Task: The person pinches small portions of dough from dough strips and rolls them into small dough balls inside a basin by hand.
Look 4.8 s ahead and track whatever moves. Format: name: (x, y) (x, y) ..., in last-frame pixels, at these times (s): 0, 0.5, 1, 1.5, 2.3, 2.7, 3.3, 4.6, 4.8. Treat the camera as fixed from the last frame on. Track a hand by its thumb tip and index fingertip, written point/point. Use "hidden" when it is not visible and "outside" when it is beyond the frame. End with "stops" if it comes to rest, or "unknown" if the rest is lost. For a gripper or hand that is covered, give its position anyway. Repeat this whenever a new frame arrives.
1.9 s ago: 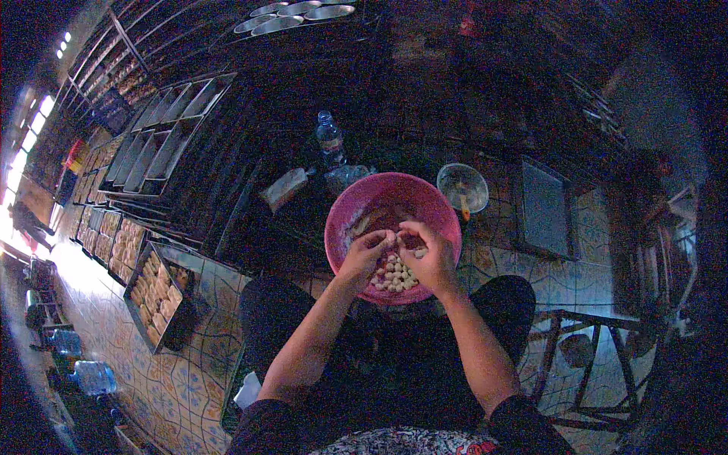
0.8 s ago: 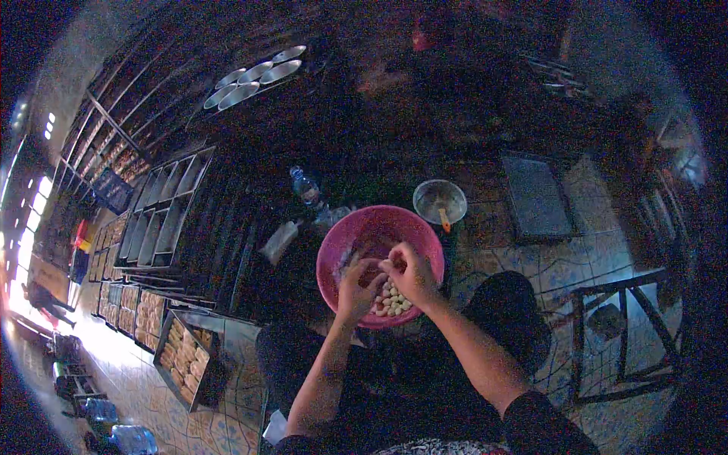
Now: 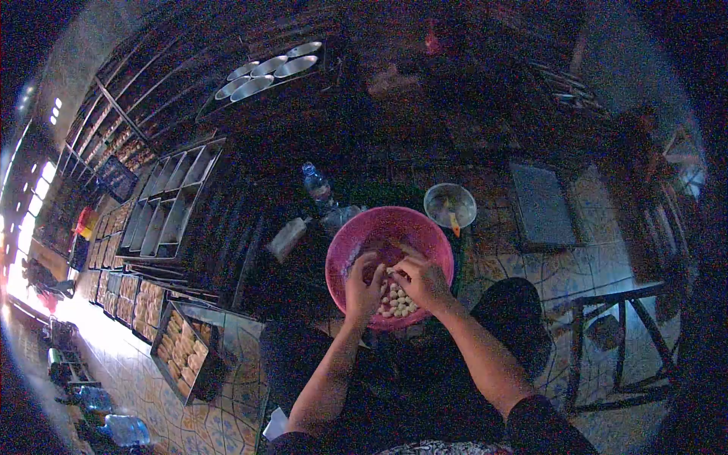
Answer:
short dough strip: (388, 270) (391, 270) (389, 269) (387, 268) (385, 269) (383, 265) (390, 269) (385, 279) (373, 273)
left hand: (383, 266)/(377, 260) (384, 265)/(377, 253) (385, 266)/(384, 263) (388, 269)/(381, 260) (384, 266)/(375, 261) (385, 271)/(378, 265) (386, 270)/(380, 261) (384, 277)/(387, 273) (377, 273)/(371, 263)
right hand: (396, 271)/(397, 264) (395, 275)/(397, 265) (394, 278)/(396, 266) (393, 270)/(393, 262) (396, 274)/(392, 260) (391, 276)/(387, 260) (393, 267)/(398, 250) (389, 287)/(389, 271) (383, 285)/(378, 268)

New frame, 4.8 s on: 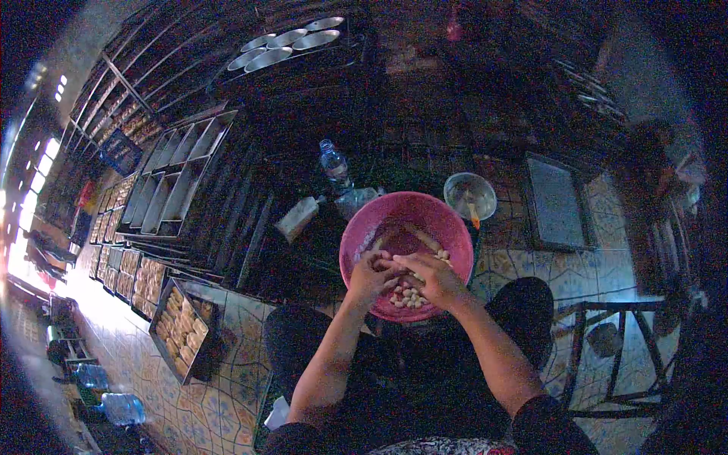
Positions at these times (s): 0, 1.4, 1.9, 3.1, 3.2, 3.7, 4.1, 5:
pale dough piece: hidden hidden hidden hidden hidden hidden (423, 246) (400, 260)
left hand: (396, 262)/(390, 250) (383, 245)/(389, 241) (399, 250)/(397, 248) (403, 263)/(399, 259) (401, 262)/(395, 258) (384, 251)/(386, 239) (406, 250)/(401, 248) (395, 255)/(402, 252)
right hand: (404, 276)/(399, 258) (409, 287)/(407, 279) (409, 271)/(406, 252) (412, 272)/(412, 260) (412, 270)/(413, 261) (447, 226)/(440, 224) (428, 246)/(438, 228) (413, 259)/(416, 248)

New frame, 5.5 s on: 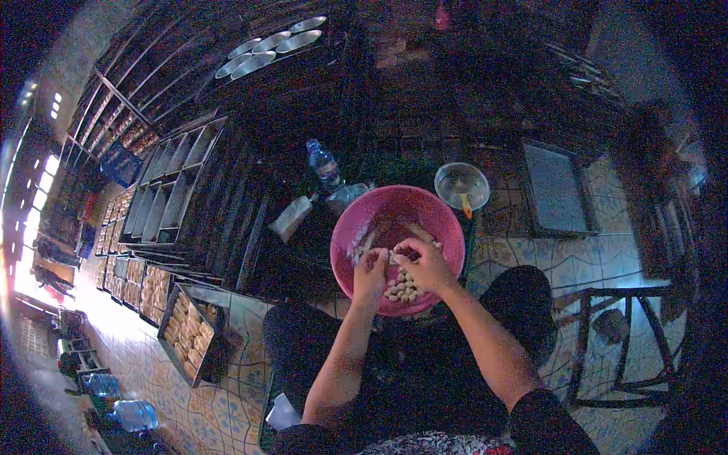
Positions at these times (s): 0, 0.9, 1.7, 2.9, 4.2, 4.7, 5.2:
pale dough piece: (390, 256) (389, 251) (397, 249) (388, 249) (383, 246) (375, 255) (368, 246)
left hand: (384, 247)/(386, 248) (384, 246)/(383, 244) (395, 254)/(392, 242) (383, 245)/(383, 240) (380, 248)/(383, 248) (370, 251)/(372, 250) (363, 247)/(364, 247)
right hand: (395, 255)/(397, 248) (393, 255)/(393, 242) (400, 248)/(404, 241) (392, 254)/(394, 240) (387, 248)/(388, 228) (375, 256)/(372, 243) (371, 243)/(374, 240)

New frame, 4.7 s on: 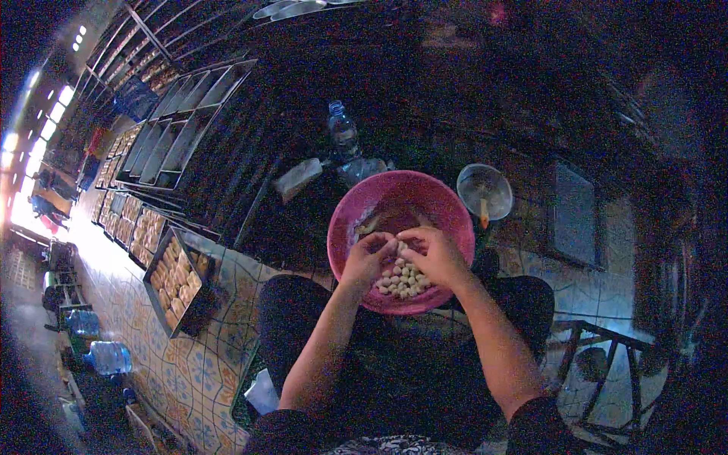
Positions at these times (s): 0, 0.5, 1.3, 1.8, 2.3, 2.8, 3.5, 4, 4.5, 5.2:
pale dough strip: hidden hidden hidden hidden hidden hidden (376, 223) (376, 223) (376, 218) (396, 229)
left hand: (395, 239)/(396, 237) (388, 233)/(388, 232) (394, 232)/(400, 231) (395, 230)/(388, 219) (401, 233)/(402, 233) (395, 227)/(394, 228) (364, 235)/(363, 227) (371, 239)/(369, 231) (374, 228)/(371, 230) (380, 217)/(390, 224)
right hand: (402, 247)/(401, 231) (400, 232)/(402, 228) (406, 235)/(410, 219) (416, 230)/(417, 208) (411, 241)/(415, 233) (418, 222)/(421, 214) (459, 196)/(451, 197) (443, 209)/(437, 199) (399, 254)/(395, 245) (396, 277)/(397, 275)

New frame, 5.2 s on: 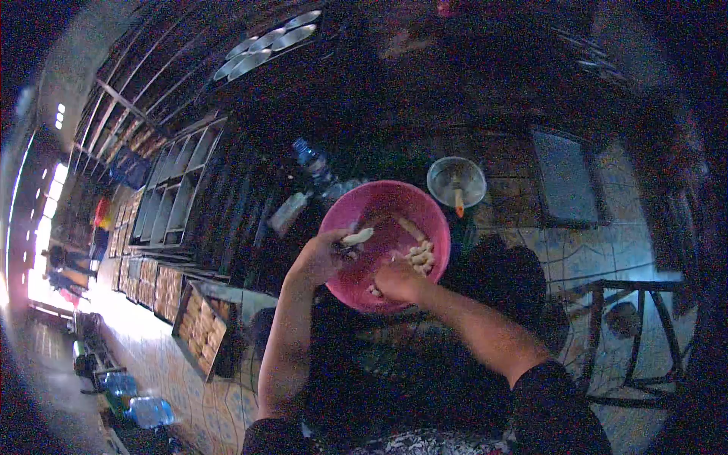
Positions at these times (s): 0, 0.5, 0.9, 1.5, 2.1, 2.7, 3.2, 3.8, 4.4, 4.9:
pale dough strip: (357, 237) (324, 221) (333, 247) (356, 255) (358, 256) (401, 221) (394, 221) (387, 221) (396, 211) (381, 217)
left hand: (348, 230)/(360, 234) (323, 228)/(329, 221) (334, 243)/(338, 241) (364, 255)/(361, 252) (372, 257)/(369, 251) (343, 239)/(340, 232) (360, 238)/(360, 230) (391, 220)/(394, 220) (385, 217)/(381, 212) (384, 216)/(380, 215)
right hand: (386, 282)/(388, 280) (380, 268)/(381, 266) (359, 253)/(360, 240) (369, 262)/(368, 247) (378, 262)/(376, 252) (400, 223)/(406, 214) (392, 232)/(389, 210) (396, 227)/(398, 210) (407, 216)/(411, 211) (393, 225)/(399, 214)

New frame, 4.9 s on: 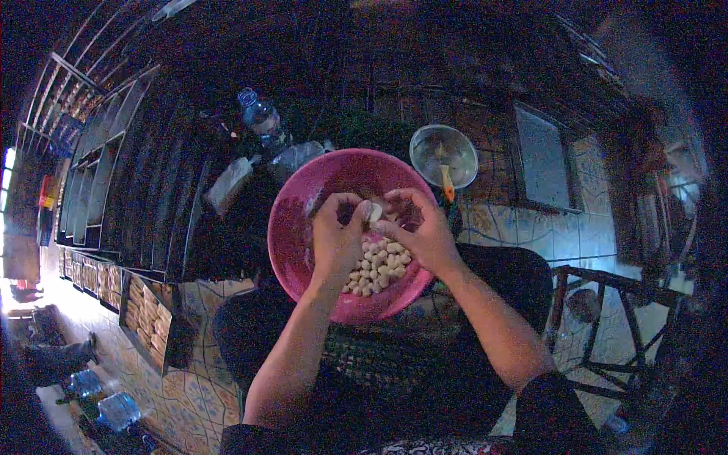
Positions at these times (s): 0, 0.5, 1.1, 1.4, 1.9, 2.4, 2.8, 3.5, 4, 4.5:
pale dough strip: (373, 213) (378, 218) (383, 216) (383, 214) (374, 211) (373, 214) (361, 226) (320, 254) (332, 242) (348, 249)
left hand: (367, 203)/(361, 200) (367, 210)/(361, 209) (372, 209)/(369, 206) (369, 206)/(379, 208) (373, 213)/(373, 204) (364, 210)/(355, 194) (357, 228)/(350, 209) (317, 252)/(319, 247) (324, 241)/(331, 230) (341, 253)/(320, 232)
right hand: (382, 219)/(388, 201) (383, 218)/(384, 211) (384, 217)/(381, 212) (384, 215)/(387, 209) (388, 211)/(394, 192) (383, 230)/(378, 203) (367, 236)/(369, 211) (327, 267)/(322, 245) (347, 250)/(344, 238) (349, 251)/(350, 239)

